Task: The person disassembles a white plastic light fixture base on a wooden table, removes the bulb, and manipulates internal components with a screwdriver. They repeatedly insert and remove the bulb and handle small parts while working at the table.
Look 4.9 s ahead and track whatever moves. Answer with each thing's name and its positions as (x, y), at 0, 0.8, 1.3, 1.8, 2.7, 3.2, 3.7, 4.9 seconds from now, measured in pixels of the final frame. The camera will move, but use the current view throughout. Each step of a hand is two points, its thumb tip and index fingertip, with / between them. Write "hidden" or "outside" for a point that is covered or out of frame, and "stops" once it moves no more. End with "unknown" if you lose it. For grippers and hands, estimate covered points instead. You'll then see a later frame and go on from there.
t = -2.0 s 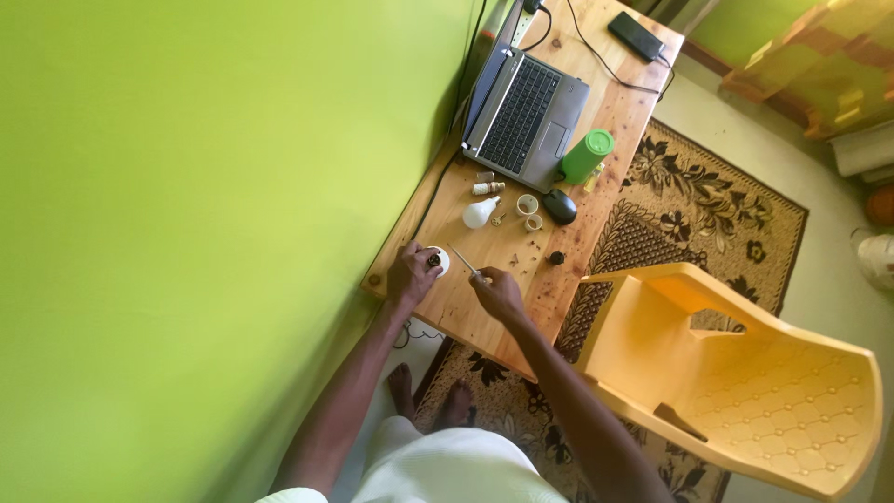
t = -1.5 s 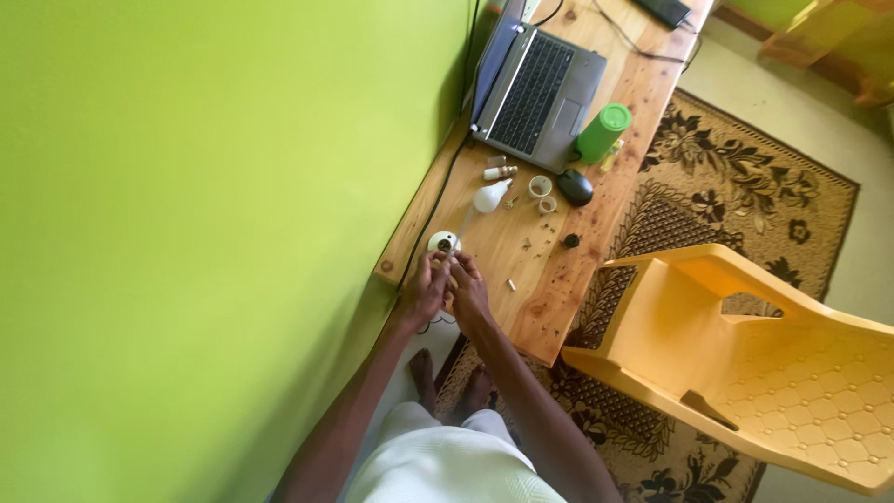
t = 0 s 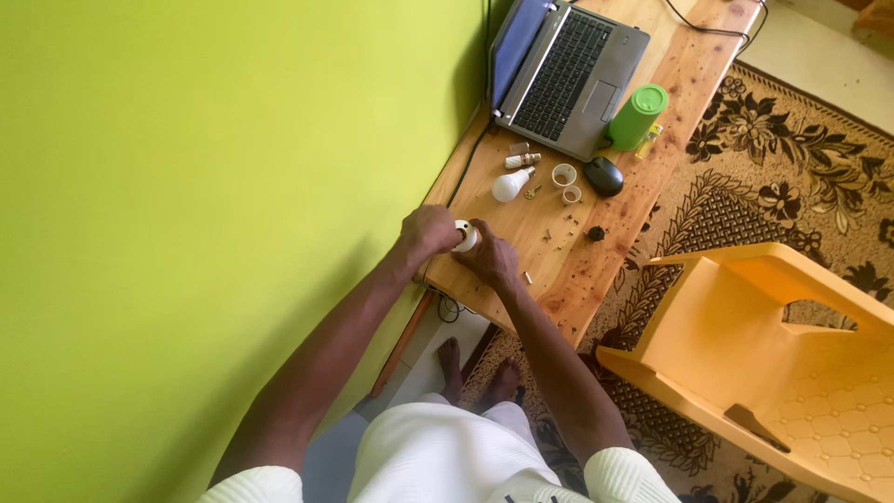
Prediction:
left hand: (453, 239)/(444, 234) (462, 251)/(454, 250) (459, 243)/(441, 233) (443, 250)/(439, 241) (455, 257)/(445, 245) (459, 255)/(452, 248) (471, 210)/(465, 218) (446, 208)/(452, 215)
right hand: (454, 256)/(473, 221) (457, 237)/(448, 234) (446, 241)/(441, 240) (444, 239)/(438, 232) (458, 252)/(457, 246) (448, 266)/(452, 259) (428, 248)/(423, 230) (446, 259)/(475, 228)

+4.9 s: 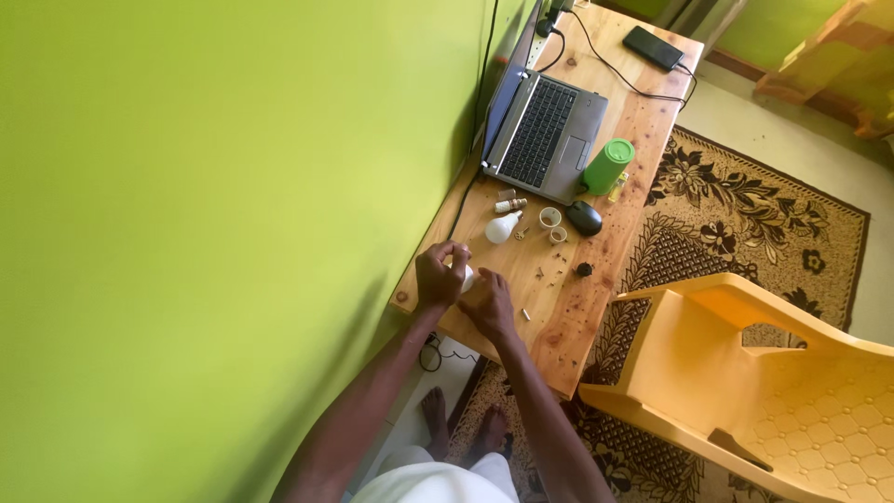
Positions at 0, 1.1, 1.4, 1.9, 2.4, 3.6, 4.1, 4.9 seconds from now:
left hand: (463, 247)/(466, 254) (454, 250)/(445, 253) (452, 255)/(444, 257) (463, 250)/(452, 259) (465, 242)/(456, 252) (483, 258)/(468, 266) (452, 256)/(451, 249) (479, 220)/(472, 217)
right hand: (458, 299)/(481, 268) (453, 291)/(476, 265) (457, 298)/(473, 267) (455, 296)/(471, 265) (456, 297)/(469, 265) (454, 234)/(461, 246) (440, 239)/(453, 259) (444, 250)/(455, 253)

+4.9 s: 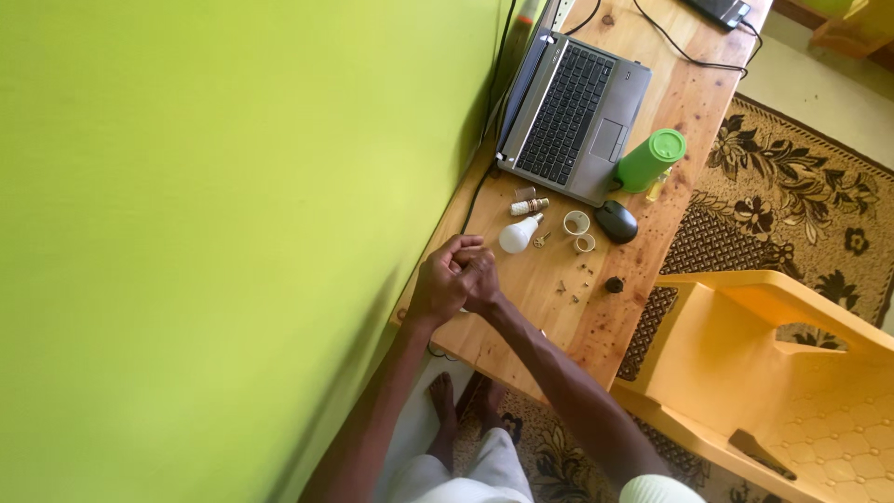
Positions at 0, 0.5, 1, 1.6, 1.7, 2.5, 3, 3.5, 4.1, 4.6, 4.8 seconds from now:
white round lamp holder base: hidden hidden hidden hidden hidden (477, 307) (476, 300) (493, 299) (486, 292) stops
left hand: (490, 255)/(480, 243) (498, 260)/(496, 259) (477, 242)/(476, 236) (468, 225)/(472, 266) (486, 228)/(481, 270) (482, 282)/(471, 283) (466, 285)/(459, 282) (479, 296)/(465, 291) (463, 303)/(460, 298) (448, 305)/(446, 299) (463, 298)/(460, 296)
right hand: (446, 273)/(458, 275) (476, 251)/(465, 254) (460, 261)/(460, 251) (442, 263)/(452, 245) (442, 266)/(454, 248) (456, 307)/(487, 282) (458, 305)/(487, 288) (474, 306)/(492, 289) (463, 283)/(451, 284) (464, 280)/(452, 274) (480, 285)/(465, 285)

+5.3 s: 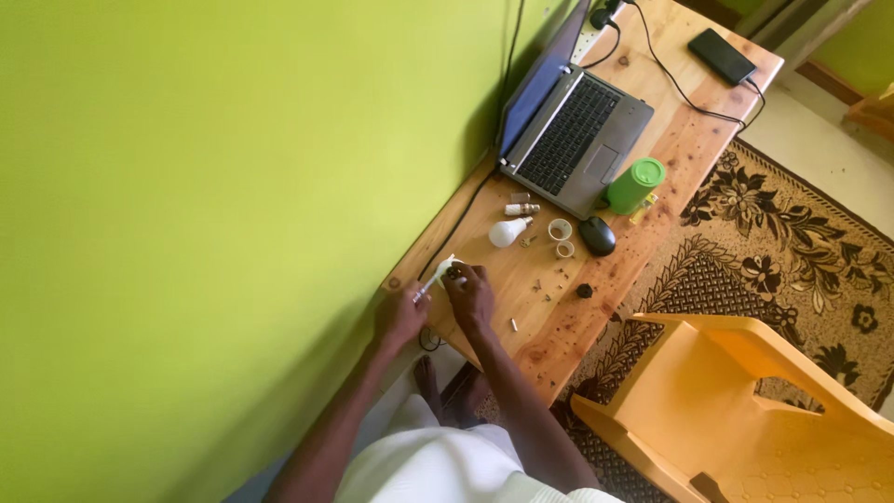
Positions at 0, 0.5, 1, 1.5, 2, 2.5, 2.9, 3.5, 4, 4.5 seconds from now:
white round lamp holder base: (451, 271) (434, 267) (433, 262) (439, 258) (439, 258) (439, 258) (439, 258) (467, 271) (466, 263) (472, 260)
thin clear-handled screwdriver: (432, 281) (435, 284) (434, 281) (459, 274) (484, 267) (481, 263) (478, 271) (473, 282) stops
white LED light bulb: (507, 232) (507, 232) (507, 232) (507, 232) (507, 232) (507, 232) (496, 223) (428, 265) (439, 266) (446, 267)
left hand: (428, 294)/(423, 292) (425, 295)/(424, 288) (423, 290)/(424, 280) (435, 311)/(437, 296) (467, 291)/(465, 279) (466, 286)/(461, 275) (497, 237)/(480, 204) (440, 275)/(436, 243) (461, 271)/(440, 252) (464, 278)/(449, 255)
right hand: (443, 277)/(454, 264) (442, 276)/(450, 261) (441, 268)/(454, 258) (475, 279)/(485, 264) (511, 268)/(518, 264) (543, 238)/(576, 229) (502, 268)/(516, 257) (465, 283)/(472, 278) (462, 278)/(465, 269) (464, 277)/(465, 267)

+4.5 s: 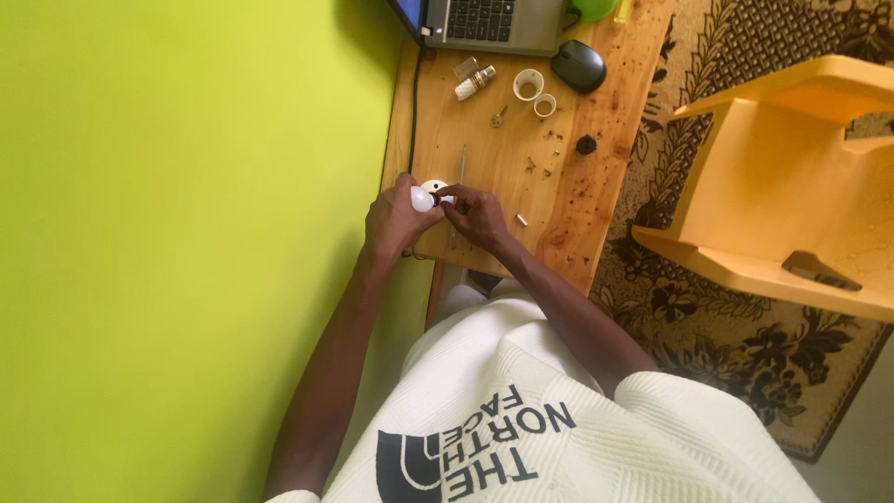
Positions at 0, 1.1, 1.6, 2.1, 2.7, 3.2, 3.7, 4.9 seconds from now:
white round lamp holder base: (436, 193) (435, 198) (434, 195) (431, 200) (427, 206) stops
white LED light bulb: (420, 200) (417, 199) (418, 193) (411, 198) (409, 206) (408, 214) (372, 250) (399, 156)
left hand: (439, 211)/(414, 191) (408, 229)/(404, 173) (422, 209)/(421, 197) (436, 204)/(428, 196) (435, 208)/(424, 191) (433, 208)/(419, 189) (420, 223)/(395, 187) (426, 133)/(396, 149)
right hand: (444, 204)/(440, 192) (445, 207)/(437, 192) (440, 194)/(438, 180) (441, 198)/(444, 181) (438, 211)/(435, 179) (441, 217)/(437, 180) (435, 229)/(428, 183) (508, 128)/(533, 81)

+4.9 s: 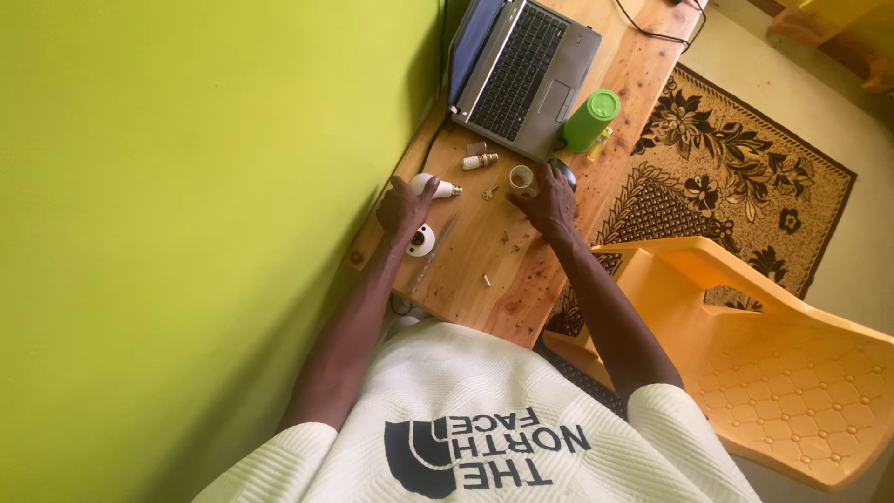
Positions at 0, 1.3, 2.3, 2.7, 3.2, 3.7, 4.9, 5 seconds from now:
white LED light bulb: (433, 186) (483, 137) stops
wide white plastic collar: (521, 177) (498, 177) (421, 206) (436, 199) (444, 197) stops
small white plastic ring: hidden hidden (527, 196) (441, 233) (446, 244) (431, 238) stops
left hand: (438, 183)/(403, 192) (470, 201)/(458, 176) (428, 208)/(417, 193) (440, 213)/(427, 186) (426, 242)/(417, 220) (435, 247)/(426, 227) (430, 241)/(431, 223) (423, 237)/(437, 223)
right hand: (508, 198)/(535, 168) (493, 192)/(509, 177) (515, 203)/(532, 187) (439, 247)/(441, 223) (431, 248)/(436, 225) (431, 252)/(441, 235) stops

